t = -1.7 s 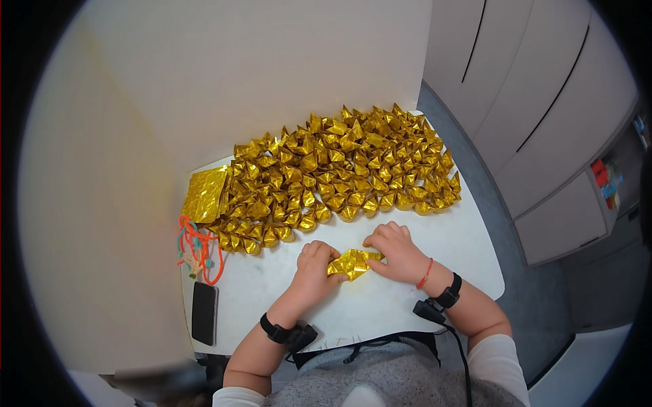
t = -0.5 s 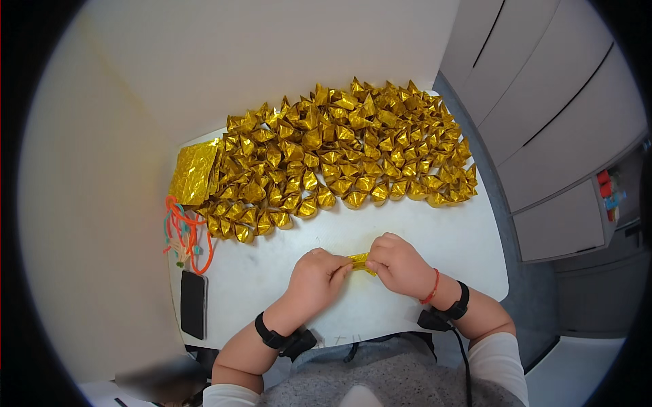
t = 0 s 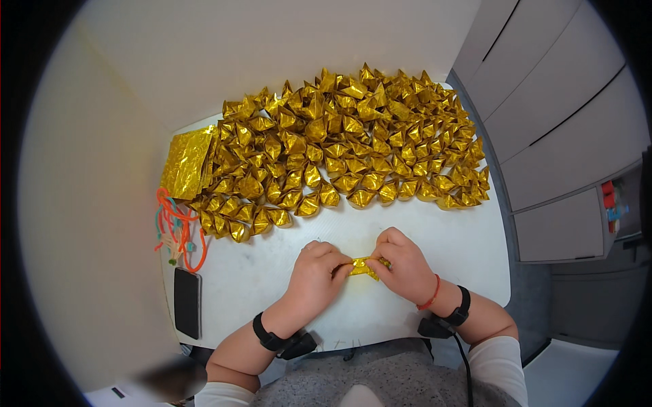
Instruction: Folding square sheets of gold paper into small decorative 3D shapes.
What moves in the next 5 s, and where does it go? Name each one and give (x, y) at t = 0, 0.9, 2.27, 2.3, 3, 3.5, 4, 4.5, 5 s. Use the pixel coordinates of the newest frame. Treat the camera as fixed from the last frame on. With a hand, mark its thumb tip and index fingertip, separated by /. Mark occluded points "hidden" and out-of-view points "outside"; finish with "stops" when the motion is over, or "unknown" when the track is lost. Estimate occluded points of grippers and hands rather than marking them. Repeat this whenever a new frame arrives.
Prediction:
partly folded gold foil paper: (362, 267) (360, 267) (365, 258) (365, 258) (365, 277) (365, 282) (367, 258) (369, 255) (374, 247)
left hand: (349, 268)/(348, 262) (349, 266)/(348, 258) (366, 261)/(366, 256) (365, 259)/(366, 255) (360, 262)/(368, 264) (361, 267)/(351, 278) (367, 257)/(366, 266) (371, 266)/(367, 277) (367, 271)/(367, 268)
right hand: (373, 264)/(379, 262) (370, 265)/(373, 256) (374, 263)/(380, 267) (374, 264)/(380, 267) (369, 280)/(375, 286) (370, 283)/(379, 289) (371, 262)/(377, 270) (374, 257)/(379, 265) (381, 246)/(384, 256)

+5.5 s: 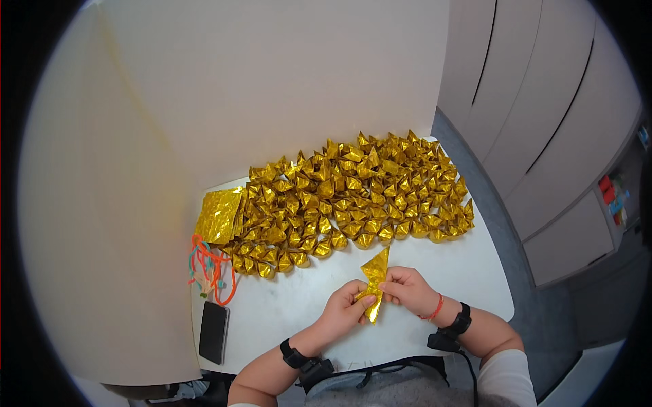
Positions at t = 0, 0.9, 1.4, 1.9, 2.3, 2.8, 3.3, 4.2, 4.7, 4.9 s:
partly folded gold foil paper: (375, 285) (372, 306) (375, 315) (370, 306) (375, 289) (376, 279) (378, 274) (375, 275) (373, 285) (375, 281)
left hand: (375, 297)/(375, 297) (361, 288)/(370, 298) (364, 291)/(367, 300) (324, 267)/(350, 281) (381, 301)/(382, 307) (379, 300)/(380, 298) (379, 301)/(384, 302) (377, 302)/(382, 298) (369, 292)/(376, 304) (367, 295)/(375, 302)
right hand: (380, 285)/(386, 291) (374, 307)/(385, 311) (379, 313)/(388, 316) (377, 312)/(387, 317) (380, 287)/(386, 293) (380, 282)/(386, 288) (381, 281)/(386, 287) (380, 278)/(385, 285) (377, 286)/(384, 292) (378, 283)/(384, 291)

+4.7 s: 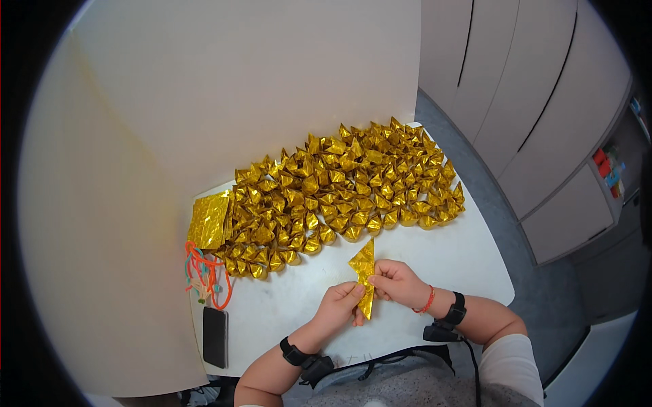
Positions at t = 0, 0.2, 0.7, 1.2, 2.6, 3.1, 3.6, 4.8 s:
partly folded gold foil paper: (366, 278) (367, 274) (365, 308) (360, 287) (365, 294) (360, 291) (359, 290) (364, 300)
left hand: (362, 285)/(370, 297) (360, 289)/(369, 295) (357, 286)/(358, 293) (336, 270)/(339, 262) (366, 302)/(363, 290) (358, 310)/(361, 291) (353, 308)/(359, 285) (357, 294)/(358, 287)
right hand: (369, 279)/(377, 285) (370, 275)/(377, 283) (368, 308)/(377, 308) (366, 292)/(374, 298) (385, 304)/(380, 300) (373, 296)/(375, 292) (372, 296)/(372, 290) (368, 297)/(376, 287)

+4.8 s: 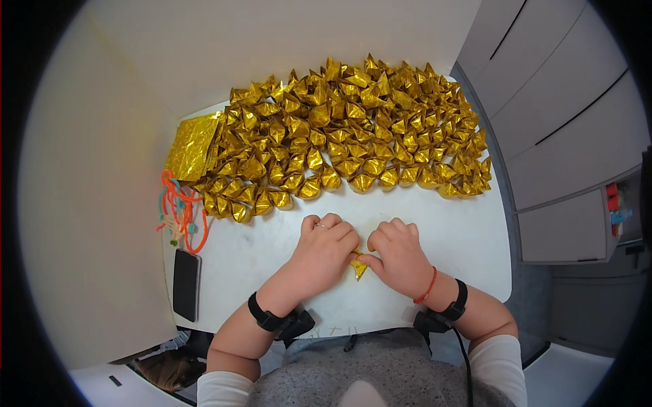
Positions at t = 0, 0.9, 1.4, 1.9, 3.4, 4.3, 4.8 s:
partly folded gold foil paper: (360, 264) (357, 266) (358, 263) (360, 271) (361, 262) (360, 247) (369, 258)
left hand: (353, 255)/(356, 247) (354, 257)/(351, 254) (355, 259)/(360, 252) (361, 256)/(365, 246) (355, 259)/(359, 241) (353, 252)/(349, 228) (362, 264)/(360, 262)
right hand: (365, 260)/(376, 251) (371, 249)/(374, 255) (372, 249)/(377, 252) (372, 252)/(375, 256) (377, 246)/(370, 238) (363, 253)/(368, 244) (374, 265)/(377, 260)

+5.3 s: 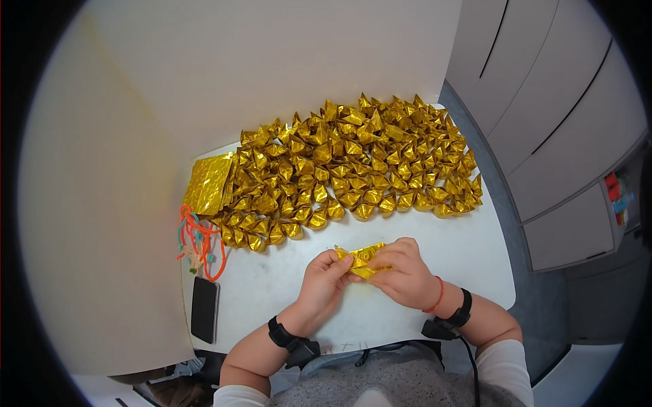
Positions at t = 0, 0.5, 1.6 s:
left hand: (349, 256)/(347, 262) (363, 272)/(363, 275) (366, 271)/(369, 272)
right hand: (375, 281)/(377, 279) (378, 268)/(382, 264) (380, 260)/(376, 264)

